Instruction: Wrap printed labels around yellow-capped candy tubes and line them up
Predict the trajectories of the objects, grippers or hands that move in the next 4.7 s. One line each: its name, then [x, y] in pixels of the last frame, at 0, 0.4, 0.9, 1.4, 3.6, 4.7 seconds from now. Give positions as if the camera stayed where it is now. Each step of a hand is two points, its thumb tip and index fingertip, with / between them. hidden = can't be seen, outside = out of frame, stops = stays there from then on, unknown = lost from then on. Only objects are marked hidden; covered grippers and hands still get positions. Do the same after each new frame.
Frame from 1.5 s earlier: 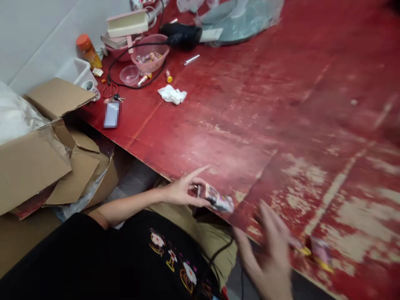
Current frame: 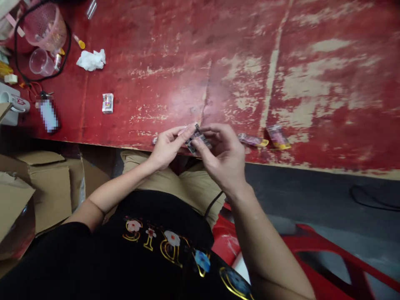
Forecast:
loose bunch of printed labels: [196, 141] [157, 124] [151, 149] [192, 158] [184, 132] [194, 131]
yellow-capped candy tube: [156, 141] [156, 141] [160, 141] [207, 138] hidden [214, 119]
pair of labeled candy tubes: [267, 139] [267, 139] [262, 137] [267, 134] hidden [262, 116]
left hand: [197, 126]/[198, 126] [152, 102]/[156, 115] [157, 140]/[157, 131] [208, 143]/[205, 148] [200, 105]/[198, 120] [220, 131]/[213, 115]
right hand: [197, 140]/[204, 125] [180, 144]/[178, 149] [256, 136]/[275, 118] [300, 115]/[261, 119] unknown

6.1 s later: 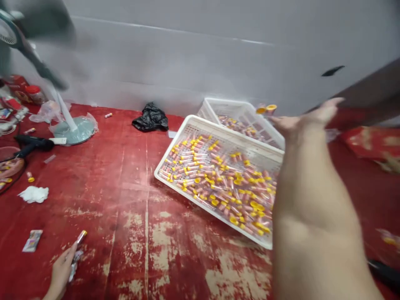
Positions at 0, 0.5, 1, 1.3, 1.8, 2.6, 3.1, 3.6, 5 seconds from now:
black heat gun: [34, 144] [34, 144] [47, 144] [40, 147] [56, 175] [59, 172] [62, 169] [61, 167] [60, 148]
loose bunch of printed labels: [75, 264] [67, 241] [79, 242] [50, 243] hidden hidden hidden [18, 201] [25, 222]
yellow-capped candy tube: [80, 239] [66, 228] [83, 230] [50, 231] [24, 185] [30, 181] [29, 179] [24, 178] [28, 205]
left hand: [79, 244]/[78, 248] [67, 232]/[67, 232] [79, 237]/[80, 238] [44, 236]/[49, 236] [22, 194]/[19, 193] [29, 188]/[26, 186] [29, 187]/[25, 184] [18, 181]/[27, 186] [24, 208]/[27, 212]

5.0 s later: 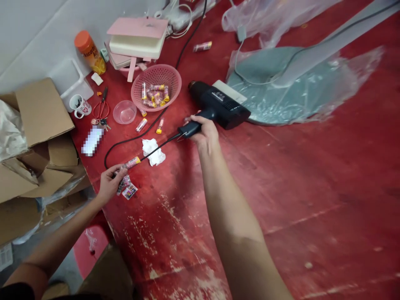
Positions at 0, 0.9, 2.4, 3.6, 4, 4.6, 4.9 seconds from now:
black heat gun: [217, 104] [217, 99] [222, 108] [229, 91] stops
loose bunch of printed labels: [123, 183] [132, 191] [133, 197] [192, 281] [169, 283] [169, 241] [169, 242]
yellow-capped candy tube: [131, 163] [142, 171] [143, 180] outside hidden hidden hidden
left hand: [127, 169]/[127, 167] [138, 177]/[136, 174] [138, 185]/[137, 182] [207, 273]/[202, 254] [191, 292]/[176, 267] [174, 247]/[169, 240] [174, 249]/[171, 242]
right hand: [190, 116]/[199, 114] [205, 103]/[204, 110] [208, 112]/[209, 115] outside unknown

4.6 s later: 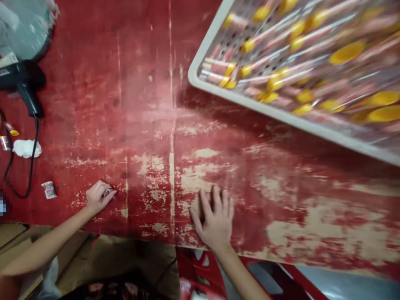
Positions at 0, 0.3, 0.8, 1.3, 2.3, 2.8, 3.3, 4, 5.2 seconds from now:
shallow white tray of candy tubes: [312, 62] [312, 62] [312, 62] [312, 62] [312, 62] [312, 62] [312, 62] outside [332, 111]
loose bunch of printed labels: [107, 193] [106, 193] [107, 229] [106, 267] [104, 227] [94, 230] [98, 247] [95, 218] [99, 215]
single printed sleeve label: hidden hidden hidden hidden [119, 230] [117, 234] [109, 251] [110, 220] [115, 217]
left hand: [114, 192]/[111, 192] [114, 193]/[111, 191] [84, 218]/[108, 217] [93, 255]/[103, 254] [103, 219]/[104, 215] [93, 218]/[96, 220] [101, 247]/[105, 236] [105, 218]/[104, 210] [108, 215]/[105, 207]
right hand: [191, 209]/[200, 191] [188, 209]/[199, 194] [116, 279]/[122, 248] [104, 283]/[107, 257] [121, 232]/[125, 223] [113, 240]/[125, 228] [105, 260]/[118, 244] [215, 148]/[231, 133] [224, 133]/[223, 125]

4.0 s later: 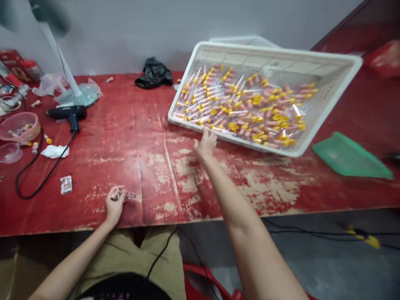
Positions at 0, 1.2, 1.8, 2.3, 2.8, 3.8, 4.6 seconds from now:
shallow white tray of candy tubes: [256, 98] [232, 127] [198, 156] [201, 166] [202, 170] [158, 174] [158, 174]
loose bunch of printed labels: [117, 195] [118, 197] [111, 189] [113, 165] [123, 154] [113, 219] [115, 229]
single printed sleeve label: [130, 197] [133, 199] [128, 192] hidden hidden [133, 216] [130, 221]
yellow-capped candy tube: hidden hidden hidden hidden hidden [148, 222] [132, 225]
left hand: [128, 191]/[124, 190] [128, 193]/[123, 191] [123, 186]/[118, 177] [128, 167]/[118, 171] [133, 159]/[129, 158] [122, 211]/[125, 215] [128, 229]/[126, 210]
right hand: [194, 142]/[199, 133] [197, 137]/[195, 135] [170, 186]/[166, 183] unknown

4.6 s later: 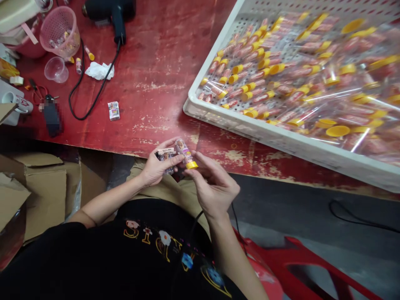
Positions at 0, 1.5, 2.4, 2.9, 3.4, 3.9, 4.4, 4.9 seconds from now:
small stack of printed labels: [114, 110] [94, 111] [98, 111] stops
loose bunch of printed labels: [166, 156] [90, 126] [154, 138] [149, 139] [151, 143] [150, 146] [144, 130] [135, 135]
single printed sleeve label: [184, 152] [135, 81] stops
yellow-capped candy tube: [186, 156] [136, 83] stops
yellow-capped candy tube: hidden [199, 89] [193, 131] [182, 137] [171, 143] [163, 137] [152, 119] [140, 78]
left hand: [186, 156]/[181, 139] [98, 114]/[100, 114] [168, 129]/[158, 125] [155, 122]/[152, 124] [165, 131]/[159, 129] [165, 136]/[157, 124] [149, 115]/[144, 111] [137, 126]/[135, 123]
right hand: [190, 170]/[198, 154] [180, 79]/[177, 73] [173, 130]/[178, 127] unknown

